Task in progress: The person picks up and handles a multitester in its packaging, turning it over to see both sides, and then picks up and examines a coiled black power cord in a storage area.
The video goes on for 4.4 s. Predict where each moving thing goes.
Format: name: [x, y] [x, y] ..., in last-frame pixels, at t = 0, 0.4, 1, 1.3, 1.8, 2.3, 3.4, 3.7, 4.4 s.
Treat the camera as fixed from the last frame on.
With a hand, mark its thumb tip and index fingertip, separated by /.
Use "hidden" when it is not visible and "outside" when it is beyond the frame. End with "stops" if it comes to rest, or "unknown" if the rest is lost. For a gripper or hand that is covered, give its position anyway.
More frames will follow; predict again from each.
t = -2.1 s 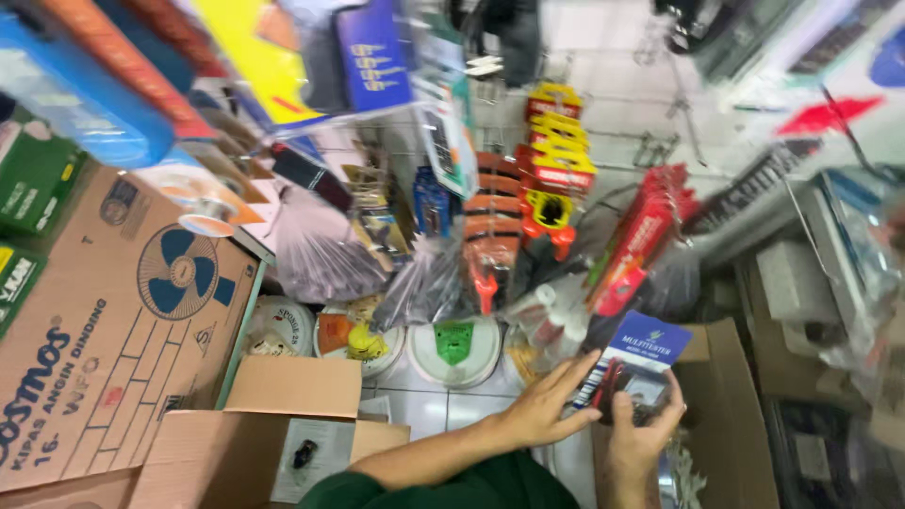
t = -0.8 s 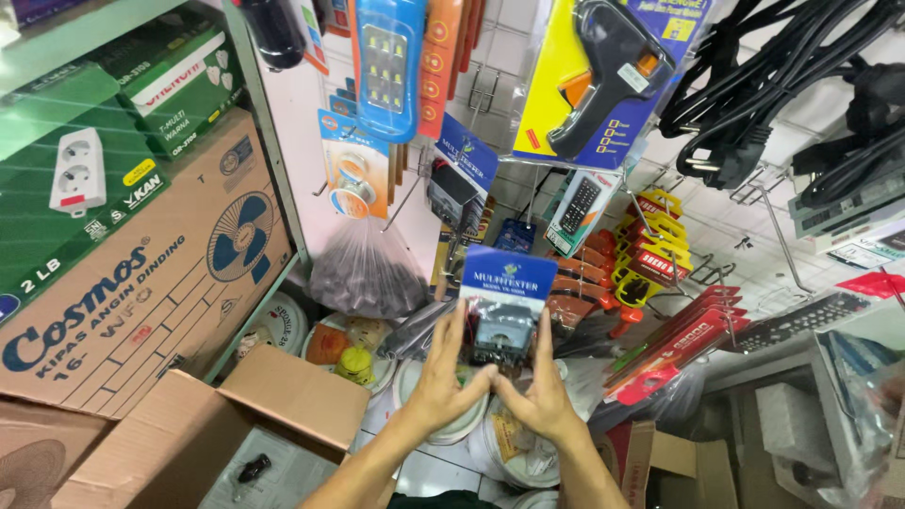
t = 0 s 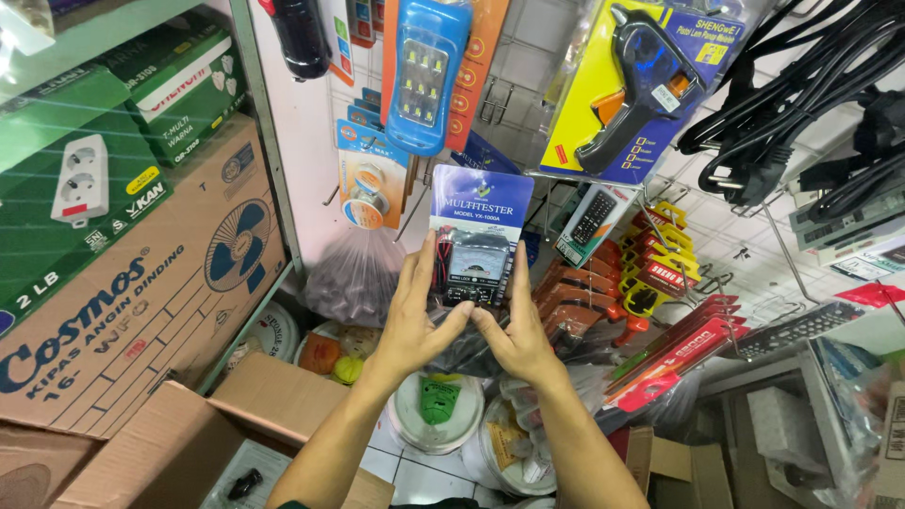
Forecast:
blue carded multitester pack: [477, 238] [466, 207] [459, 208] [460, 206] [475, 198] [466, 171] [466, 171] [466, 171] hidden
left hand: [467, 307]/[428, 230] [461, 290]/[424, 211] [456, 288]/[422, 209] [455, 286]/[423, 209] [473, 264]/[440, 196] [472, 267]/[432, 213] [520, 418]/[523, 380] [526, 438]/[538, 404] outside/[613, 465]
right hand: [472, 310]/[523, 243] [467, 293]/[521, 229] [464, 291]/[514, 228] [464, 290]/[513, 228] [476, 273]/[518, 223] [482, 299]/[516, 251] [570, 450]/[557, 400] [567, 446]/[568, 420] outside/[595, 455]

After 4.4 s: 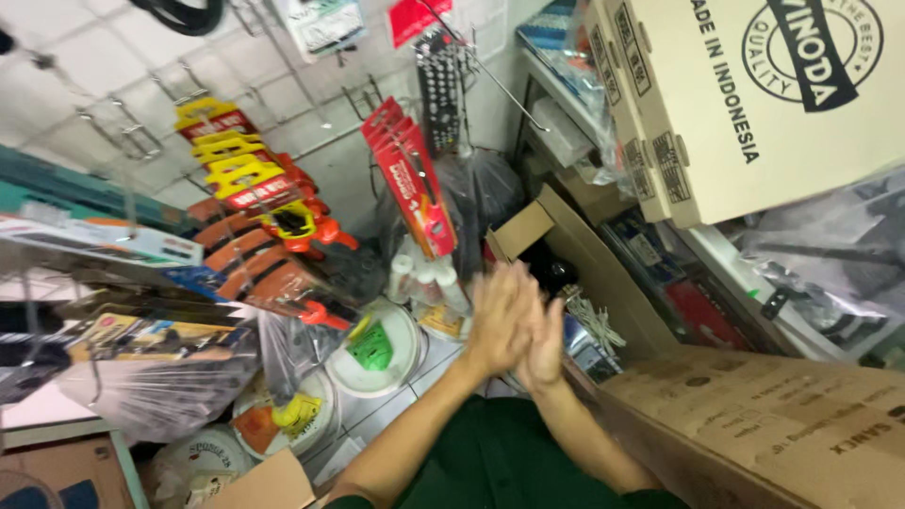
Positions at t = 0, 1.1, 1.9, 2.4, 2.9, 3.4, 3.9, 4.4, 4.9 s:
blue carded multitester pack: hidden [580, 338] [580, 338] [578, 337] [590, 318] [610, 285] [592, 289] [565, 301] [570, 295]
blue carded multitester pack: hidden hidden hidden hidden [584, 307] [600, 261] [567, 274] [544, 289] [547, 277]
left hand: [539, 326]/[529, 275] [546, 310]/[552, 290] [540, 321]/[546, 302] [537, 323]/[542, 303] [544, 325]/[550, 305] [537, 307]/[539, 287] [515, 283]/[542, 300] [538, 323]/[529, 309] [529, 315]/[526, 297]
right hand: [559, 302]/[519, 273] [634, 321]/[636, 313] [582, 345]/[591, 333] [590, 348]/[594, 337] [598, 307]/[608, 307] [631, 275]/[633, 278] [610, 275]/[603, 275] [587, 297]/[579, 294] [576, 294]/[592, 287]

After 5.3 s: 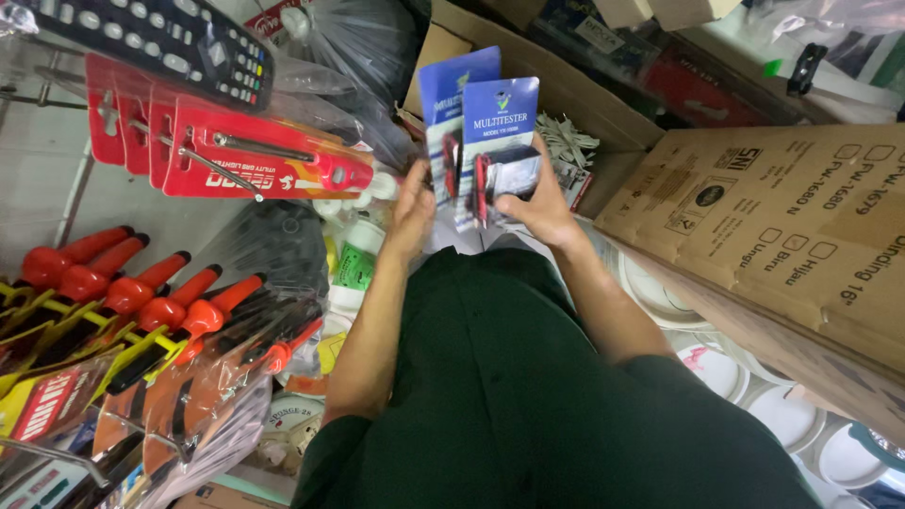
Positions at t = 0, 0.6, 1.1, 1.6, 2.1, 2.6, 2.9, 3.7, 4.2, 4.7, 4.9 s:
blue carded multitester pack: [499, 153] [457, 182] [451, 193] [465, 183] [450, 203] [436, 191] [456, 187] [524, 117] [489, 119] [485, 147] [479, 157]
blue carded multitester pack: [448, 120] [406, 138] [395, 149] [403, 165] [394, 156] [373, 156] [401, 164] [421, 194] [435, 208] [459, 221] [464, 238]
left hand: [434, 199]/[440, 157] [434, 220]/[465, 171] [426, 239]/[453, 181] [436, 246]/[456, 179] [430, 258]/[448, 187] [423, 241]/[442, 176] [443, 248]/[444, 175] [410, 251]/[477, 184] [423, 266]/[469, 193] [436, 279]/[483, 221] [431, 286]/[485, 230]
right hand: [495, 203]/[515, 128] [468, 238]/[486, 133] [482, 244]/[469, 136] [492, 232]/[483, 125] [495, 248]/[465, 136] [474, 216]/[465, 151] [472, 267]/[479, 157] [500, 183]/[566, 113] [493, 186]/[532, 112] [508, 207]/[504, 153] [500, 216]/[480, 188]

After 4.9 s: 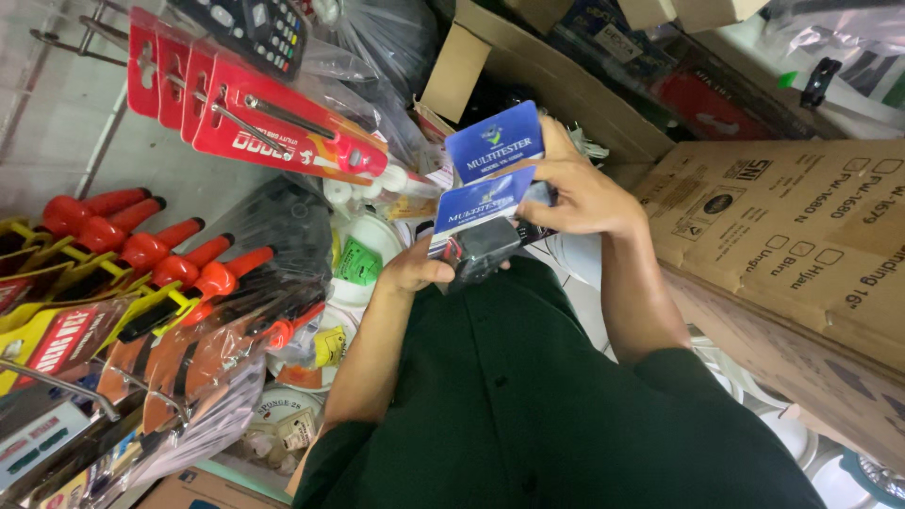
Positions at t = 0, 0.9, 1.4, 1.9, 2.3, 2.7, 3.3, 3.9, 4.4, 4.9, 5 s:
blue carded multitester pack: [502, 153] [437, 113] [435, 122] [471, 138] [457, 125] [495, 127] [527, 159] [539, 143] [549, 134] [556, 142] [572, 136]
blue carded multitester pack: [481, 230] [472, 170] [468, 170] [459, 215] [419, 190] [437, 199] [418, 178] [407, 165] [412, 163] [418, 166] [409, 162]
left hand: [446, 274]/[501, 225] [485, 228]/[469, 162] [476, 231]/[464, 165] [438, 270]/[463, 195] [411, 252]/[447, 177] [418, 257]/[468, 188] [412, 234]/[465, 169] [406, 213]/[449, 162] [411, 208]/[447, 156] [407, 192]/[446, 153] [402, 178]/[439, 148]
right hand: [518, 212]/[500, 183] [485, 213]/[481, 166] [604, 164]/[559, 98] [529, 195]/[537, 108] [560, 159]/[567, 137] [515, 183]/[536, 118] [554, 154]/[492, 160] [576, 153]/[503, 153] [592, 147]/[527, 127] [612, 158]/[551, 127] [624, 159]/[561, 127]

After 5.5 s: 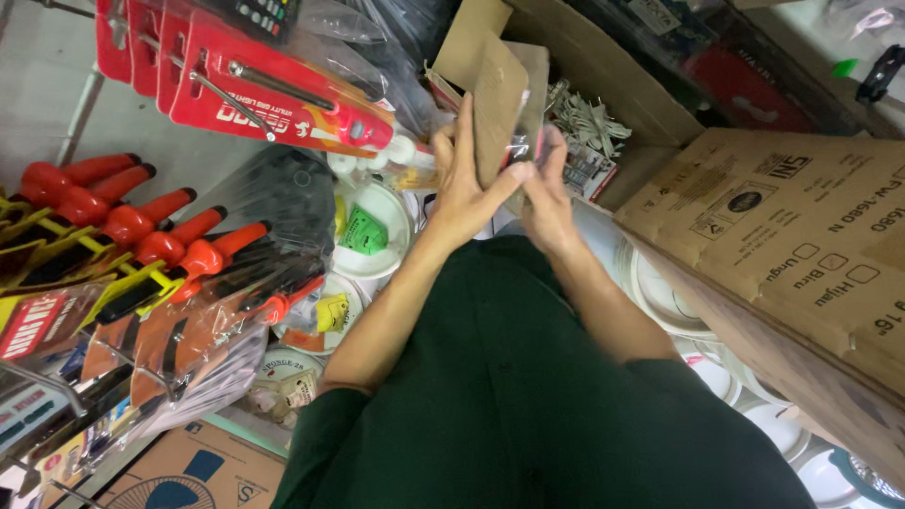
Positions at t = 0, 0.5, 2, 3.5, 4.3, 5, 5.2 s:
blue carded multitester pack: [529, 113] [480, 89] [509, 74] [395, 384] outside outside outside
blue carded multitester pack: [498, 113] [533, 135] [558, 128] [367, 417] outside outside outside
left hand: [516, 175]/[460, 107] [490, 162]/[483, 107] [563, 210]/[527, 129] [419, 474]/[332, 389] outside/[51, 491] outside outside
right hand: [524, 166]/[540, 119] [530, 172]/[522, 142] [546, 168]/[557, 125] [457, 359]/[394, 274] [102, 380]/[29, 300] outside outside

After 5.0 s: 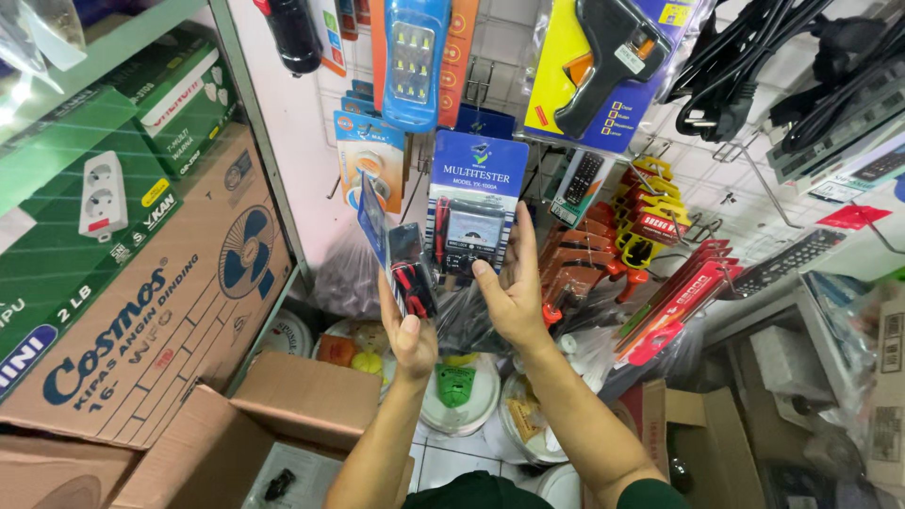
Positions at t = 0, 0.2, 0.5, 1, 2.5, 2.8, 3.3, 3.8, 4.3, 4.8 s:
blue carded multitester pack: [474, 206] [465, 206] [458, 200] [443, 182] [381, 213] stops
blue carded multitester pack: [396, 257] [396, 256] [392, 249] [381, 234] [456, 368] [491, 379] [493, 372] [504, 370] [516, 366] [468, 341]
left hand: [413, 319]/[391, 252] [407, 314]/[389, 249] [402, 304]/[388, 240] [388, 288]/[376, 228] [413, 405]/[456, 368] [447, 413]/[482, 387] [474, 407]/[480, 373] [473, 374]/[478, 356] [463, 396]/[456, 360] [458, 387]/[430, 342]
right hand: [477, 264]/[520, 203] [471, 261]/[512, 203] [466, 257]/[511, 200] [455, 240]/[489, 191] [503, 373]/[505, 342] [507, 422]/[492, 381] [518, 394]/[522, 357] [505, 396]/[533, 363] [512, 396]/[551, 363] [474, 393]/[503, 339]

